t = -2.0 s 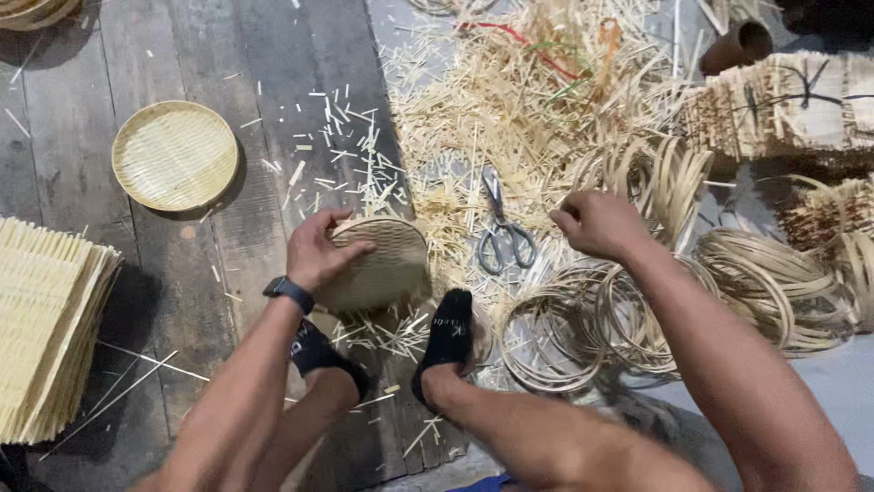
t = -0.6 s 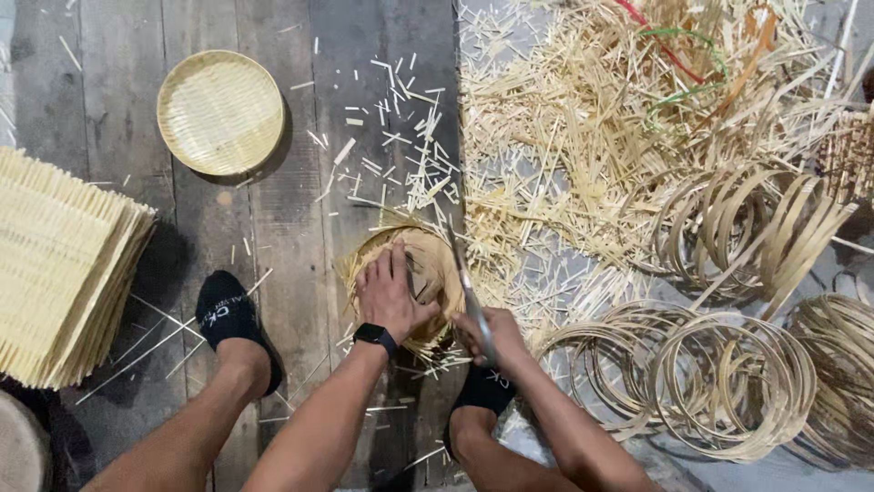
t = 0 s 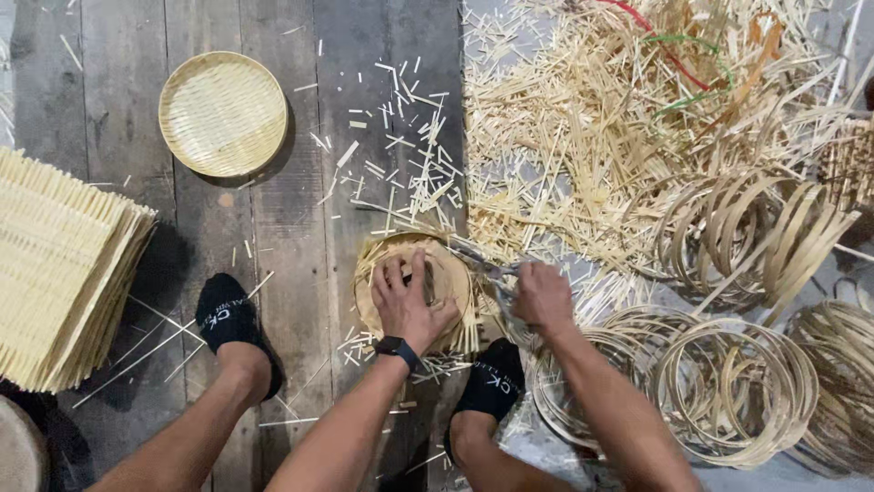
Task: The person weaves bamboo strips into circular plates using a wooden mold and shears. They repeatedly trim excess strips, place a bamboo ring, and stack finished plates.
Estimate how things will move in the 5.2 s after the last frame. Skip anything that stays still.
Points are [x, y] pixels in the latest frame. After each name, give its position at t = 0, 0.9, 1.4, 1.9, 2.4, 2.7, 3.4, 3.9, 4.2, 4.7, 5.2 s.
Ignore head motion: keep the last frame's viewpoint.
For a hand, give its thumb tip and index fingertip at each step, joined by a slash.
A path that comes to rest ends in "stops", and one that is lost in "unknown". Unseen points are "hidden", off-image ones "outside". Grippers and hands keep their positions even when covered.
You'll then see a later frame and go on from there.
round woven bamboo plate: [412, 290] [416, 285] [423, 289] [425, 293] [420, 299] [426, 292] [426, 294] [419, 286] [422, 287] [426, 290] [449, 298]
round wooden mold with handle: [417, 290] [417, 284] [423, 289] [426, 294] [421, 300] [425, 292] [425, 295] [419, 288] [422, 289] [425, 292] [442, 305]
metal shears: [494, 272] [496, 263] [486, 260] [485, 263] [486, 268] [488, 266] [505, 268] [497, 265] [501, 265] [544, 246] [561, 246]
left hand: [452, 302]/[420, 251] [450, 278]/[399, 256] [459, 290]/[421, 256] [454, 318]/[441, 267] [438, 334]/[445, 278] [459, 297]/[396, 260] [446, 331]/[449, 262] [454, 285]/[410, 254] [454, 302]/[424, 258] [457, 311]/[437, 263] [448, 240]/[439, 237]
right hand: [518, 286]/[527, 276] [509, 285]/[529, 270] [506, 277]/[527, 260] [513, 279]/[527, 266] [516, 289]/[525, 274] [517, 287]/[527, 268] [512, 283]/[534, 269] [511, 278]/[526, 261] [506, 280]/[529, 267] [536, 268]/[551, 269] [483, 286]/[486, 280]

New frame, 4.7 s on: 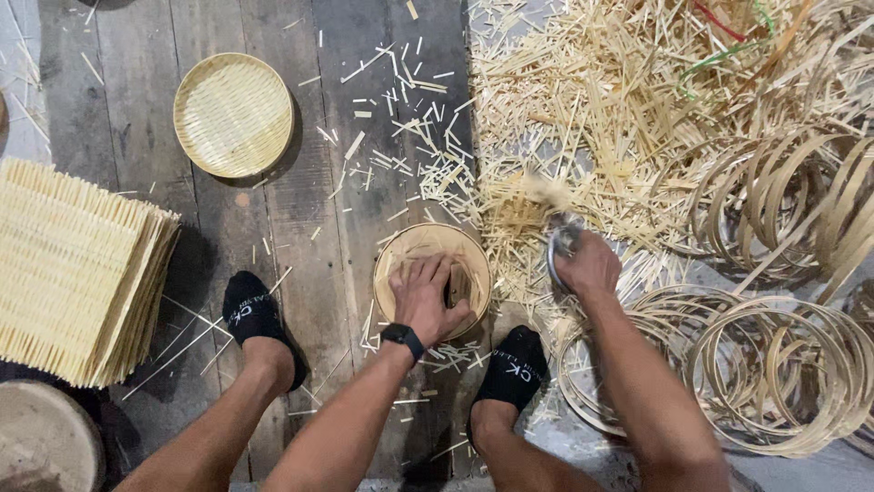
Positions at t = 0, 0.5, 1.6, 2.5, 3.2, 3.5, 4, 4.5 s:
round woven bamboo plate: [432, 282] [450, 293] [449, 294] [432, 282] [413, 264] [398, 297] outside outside
round wooden mold with handle: [434, 283] [455, 295] [450, 296] [453, 292] [462, 293] [510, 293] [483, 295] [408, 273]
metal shears: [561, 228] [581, 228] stops
left hand: [468, 301]/[445, 253] [457, 228]/[448, 225] [400, 279]/[394, 276] [408, 306]/[400, 279] [362, 252]/[368, 242] [345, 296]/[344, 285] [435, 252]/[451, 268] [193, 268]/[138, 243]
right hand: [553, 252]/[570, 252] [496, 273]/[499, 267] [500, 302]/[496, 301] [463, 317]/[506, 258] [495, 294]/[476, 281] [544, 305]/[525, 287] [533, 297]/[501, 287] [452, 304]/[443, 299]

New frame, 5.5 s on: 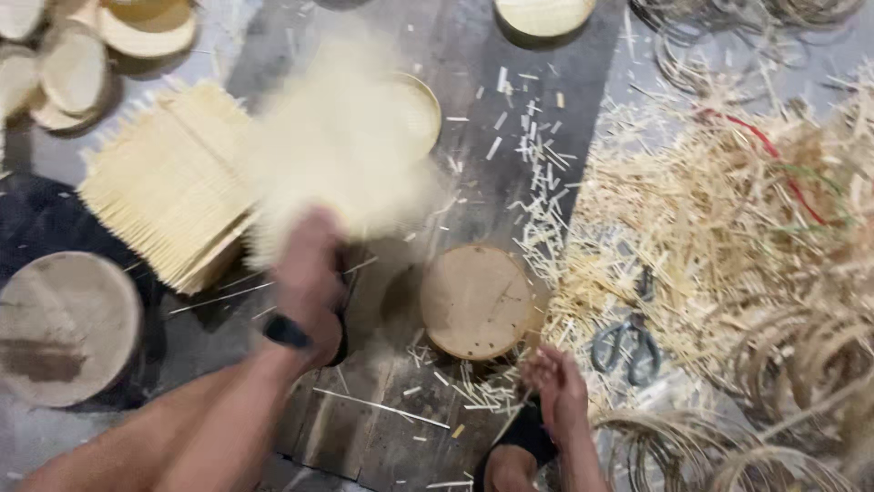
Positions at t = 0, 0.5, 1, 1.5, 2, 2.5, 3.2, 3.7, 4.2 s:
square woven bamboo mat: [341, 144] [476, 301] [468, 297] [478, 307] stops
thin bamboo ring: hidden hidden hidden hidden outside outside [583, 429] [561, 428] [542, 346]
left hand: [327, 252]/[333, 227] [429, 295]/[406, 268] [430, 278]/[418, 266] [405, 246]/[389, 223] [425, 256]/[411, 229] [571, 346]/[572, 317] [526, 310]/[514, 342] [519, 298]/[519, 336] [442, 270]/[439, 310]
right hand: [570, 353]/[540, 345] [529, 326]/[534, 316] [585, 344]/[601, 338] outside outside outside [710, 390]/[681, 428] [708, 390]/[687, 435] [684, 390]/[644, 423]

